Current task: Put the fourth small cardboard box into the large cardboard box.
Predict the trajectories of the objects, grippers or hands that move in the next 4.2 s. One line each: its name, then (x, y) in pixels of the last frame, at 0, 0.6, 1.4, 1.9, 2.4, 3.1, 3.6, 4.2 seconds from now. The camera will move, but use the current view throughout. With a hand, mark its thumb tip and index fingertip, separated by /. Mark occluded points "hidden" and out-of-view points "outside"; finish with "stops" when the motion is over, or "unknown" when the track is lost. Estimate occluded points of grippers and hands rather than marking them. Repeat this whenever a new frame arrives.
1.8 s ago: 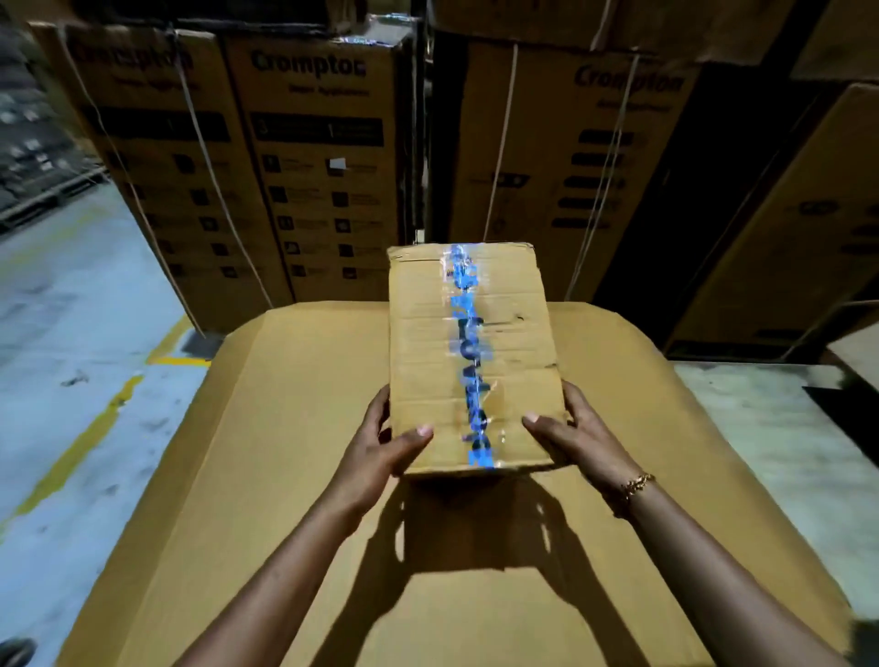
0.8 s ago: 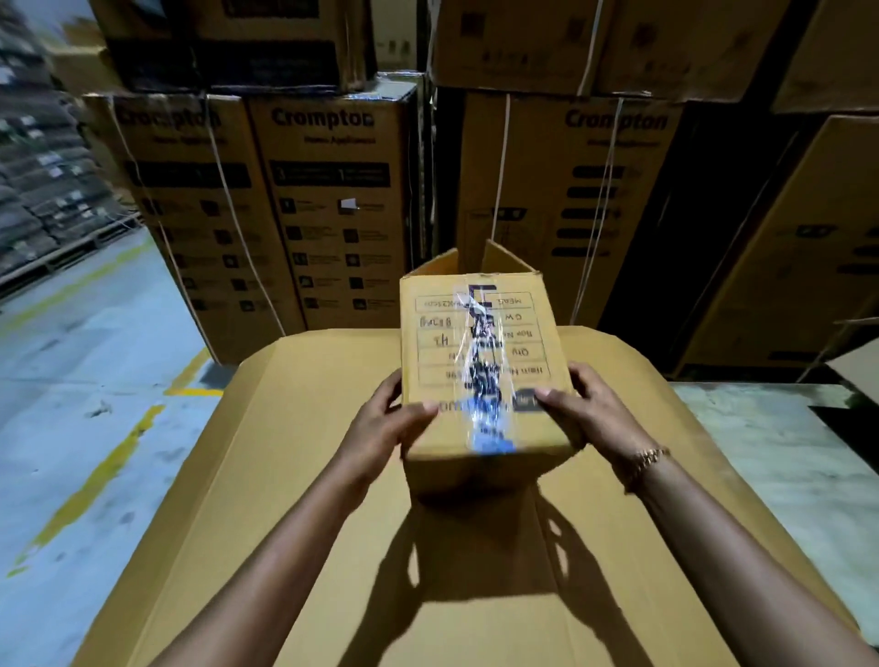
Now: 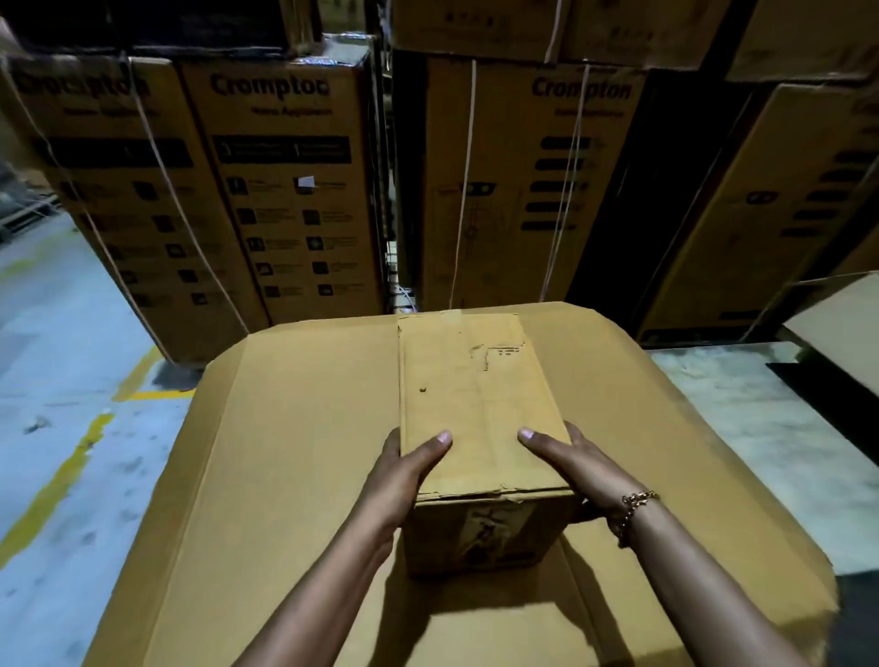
small brown cardboard box with blue tape: (481, 440) (705, 397) outside outside outside outside outside outside
left hand: (454, 429)/(428, 420) (680, 453)/(611, 383) outside outside outside outside outside outside
right hand: (521, 426)/(543, 415) (773, 484)/(782, 430) outside outside outside outside outside outside

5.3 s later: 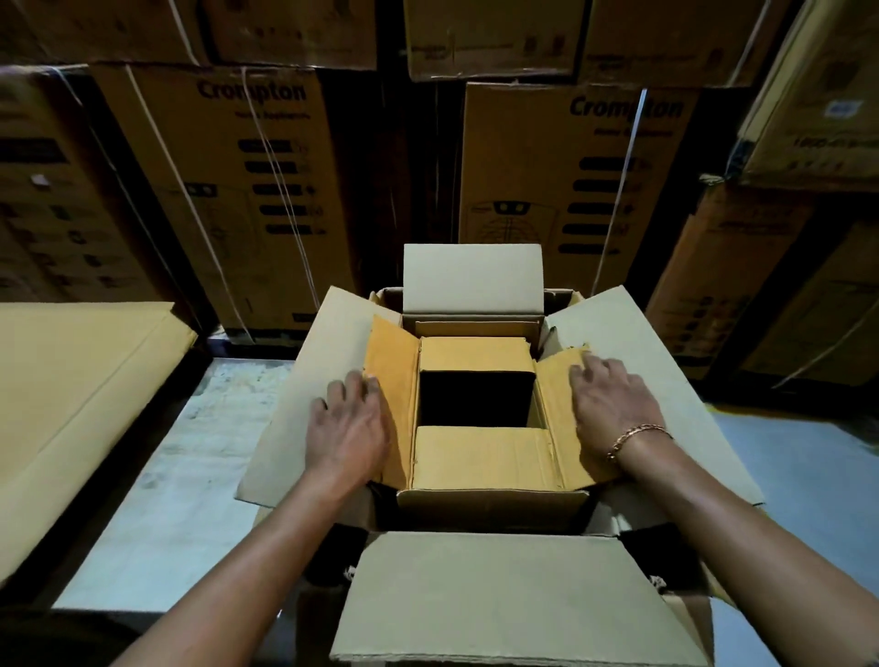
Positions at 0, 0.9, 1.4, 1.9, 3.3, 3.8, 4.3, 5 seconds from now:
small brown cardboard box with blue tape: (477, 410) (488, 439) (484, 438) (477, 407) (471, 401) (473, 431) (474, 429) (483, 430)
left hand: (383, 414)/(368, 376) (468, 493)/(415, 429) (469, 492)/(422, 432) (452, 414)/(423, 367) (438, 360)/(431, 313) (438, 371)/(432, 332) (451, 391)/(440, 338) (440, 462)/(411, 413)
right hand: (581, 406)/(574, 365) (509, 506)/(529, 453) (503, 501)/(530, 461) (486, 404)/(502, 354) (497, 440)/(509, 438) (501, 514)/(513, 499) (497, 509)/(509, 477) (531, 476)/(550, 424)

